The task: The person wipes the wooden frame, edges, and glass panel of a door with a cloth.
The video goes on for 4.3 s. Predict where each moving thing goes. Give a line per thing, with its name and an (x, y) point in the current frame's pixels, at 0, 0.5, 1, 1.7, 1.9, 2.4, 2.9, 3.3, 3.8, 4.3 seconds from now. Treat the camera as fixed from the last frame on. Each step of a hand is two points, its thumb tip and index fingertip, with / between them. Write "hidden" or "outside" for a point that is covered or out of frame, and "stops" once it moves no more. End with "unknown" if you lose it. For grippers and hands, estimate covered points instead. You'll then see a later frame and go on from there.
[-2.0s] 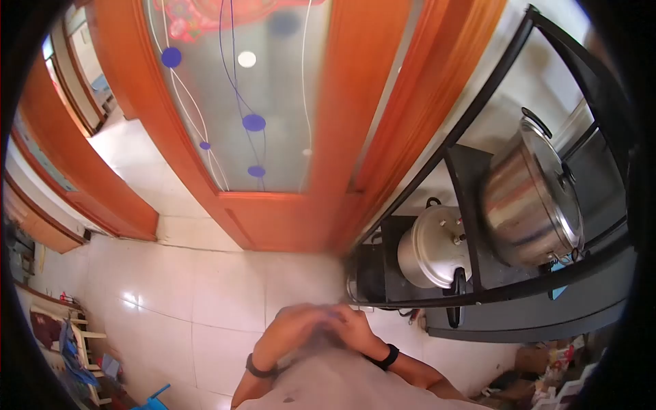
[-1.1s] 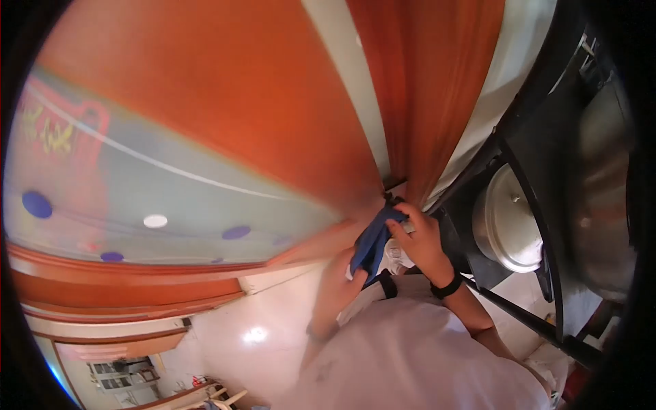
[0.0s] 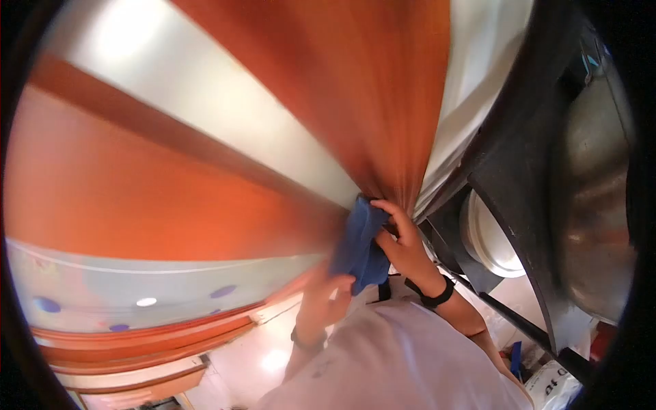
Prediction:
blue cleaning cloth: (361, 244) (325, 239) (324, 237) (328, 238) (322, 238) (330, 239) stops
left hand: (346, 287)/(350, 273) (311, 279)/(299, 275) (312, 287)/(298, 281) (310, 270)/(296, 277) (309, 272)/(296, 280) (315, 267)/(307, 273) (319, 266)/(311, 274) (321, 269)/(313, 272) (315, 269)/(312, 271) (322, 266)/(316, 267)
right hand: (383, 236)/(376, 208) (354, 237)/(348, 198) (325, 243)/(339, 194) (333, 227)/(345, 193) (315, 233)/(339, 197) (326, 229)/(344, 195) (328, 223)/(340, 196) (331, 222)/(335, 197) (328, 228)/(335, 202) (328, 228)/(331, 200)

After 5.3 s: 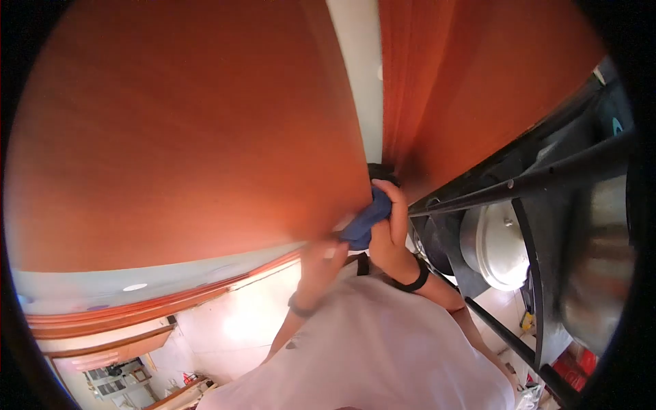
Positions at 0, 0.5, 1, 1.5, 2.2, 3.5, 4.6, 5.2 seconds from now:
right hand: (377, 217)/(379, 184) (367, 225)/(375, 188) (377, 208)/(375, 172) (389, 202)/(381, 172) (378, 221)/(374, 186) (388, 206)/(381, 181) (392, 197)/(387, 173) (384, 194)/(384, 170)

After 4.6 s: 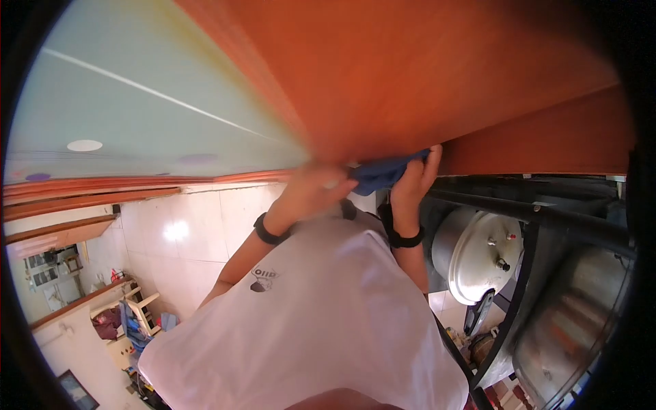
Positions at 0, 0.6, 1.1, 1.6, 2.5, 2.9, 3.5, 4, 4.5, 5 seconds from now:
blue cleaning cloth: (385, 171) (373, 172) (375, 174) (363, 177) (318, 169) (313, 172) (178, 183) (168, 195) (160, 194) (183, 194)
left hand: (353, 185)/(346, 182) (347, 183)/(339, 181) (346, 182)/(340, 181) (319, 204)/(308, 194) (282, 205)/(268, 186) (294, 207)/(292, 179) (189, 224)/(165, 204) (171, 225)/(160, 210) (176, 232)/(159, 217) (184, 227)/(170, 207)
right hand: (414, 159)/(421, 133) (407, 151)/(417, 129) (407, 163)/(419, 140) (384, 175)/(412, 165) (337, 185)/(351, 174) (323, 186)/(338, 171) (199, 201)/(189, 181) (189, 207)/(179, 196) (166, 209)/(162, 184) (212, 221)/(208, 192)

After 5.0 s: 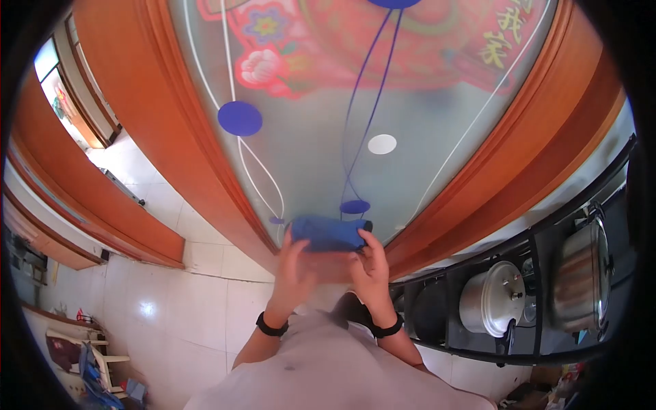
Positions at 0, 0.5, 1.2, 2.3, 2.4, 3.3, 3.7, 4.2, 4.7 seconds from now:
blue cleaning cloth: (328, 234) (414, 224) (413, 218) (278, 227) (281, 222) (276, 212) (252, 204) (254, 235) (239, 220)
left hand: (307, 266)/(307, 243) (379, 261)/(382, 238) (377, 252)/(384, 245) (260, 247)/(243, 227) (264, 245)/(250, 224) (254, 244)/(238, 226) (247, 245)/(235, 233) (242, 244)/(232, 231) (216, 226)/(207, 220)
right hand: (352, 258)/(360, 233) (435, 248)/(445, 232) (422, 225)/(432, 213) (312, 260)/(311, 242) (308, 257)/(309, 237) (283, 231)/(282, 209) (248, 224)/(242, 190) (267, 255)/(263, 228) (251, 238)/(244, 208)

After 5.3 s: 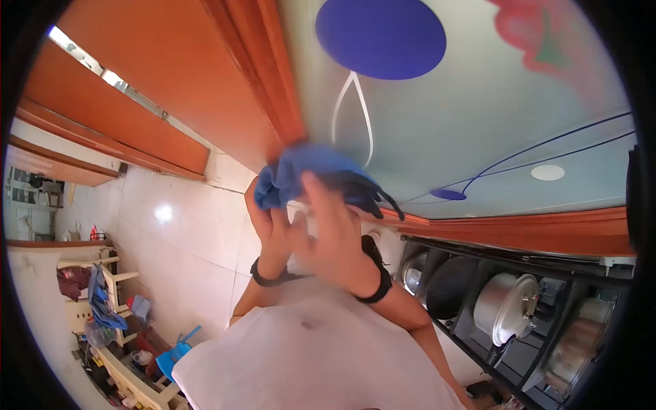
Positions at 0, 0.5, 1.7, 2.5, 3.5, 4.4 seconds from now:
blue cleaning cloth: (316, 171) (313, 159) (308, 169) (323, 175) (308, 170) (302, 162)
left hand: (276, 196)/(258, 176) (286, 200)/(253, 179) (280, 194)/(242, 188) (322, 225)/(285, 194) (320, 211)/(289, 178) (315, 226)/(289, 190)
right hand: (303, 218)/(303, 180) (289, 208)/(294, 166) (283, 191)/(283, 183) (321, 212)/(315, 181) (308, 229)/(309, 182) (299, 213)/(314, 157)

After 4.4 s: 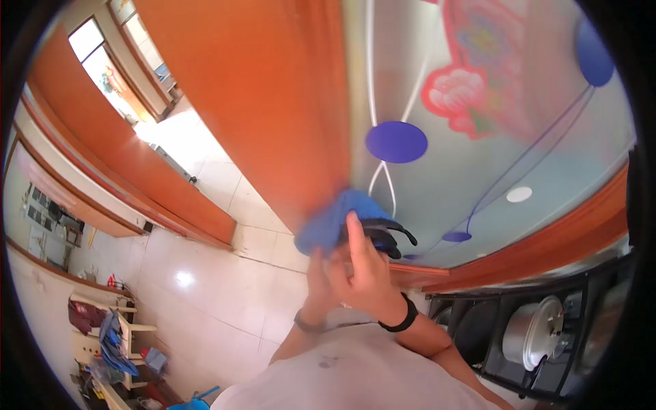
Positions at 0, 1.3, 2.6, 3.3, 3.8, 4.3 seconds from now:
blue cleaning cloth: (342, 220) (527, 281) (542, 248) (538, 253) (529, 272) (539, 261)
left hand: (352, 272)/(331, 243) (448, 388)/(475, 381) (491, 299)/(497, 288) (476, 271)/(479, 259) (496, 337)/(508, 321) (507, 361)/(525, 343)
right hand: (342, 258)/(354, 214) (525, 289)/(540, 281) (540, 261)/(551, 249) (538, 259)/(551, 249) (536, 267)/(548, 259) (534, 267)/(548, 259)

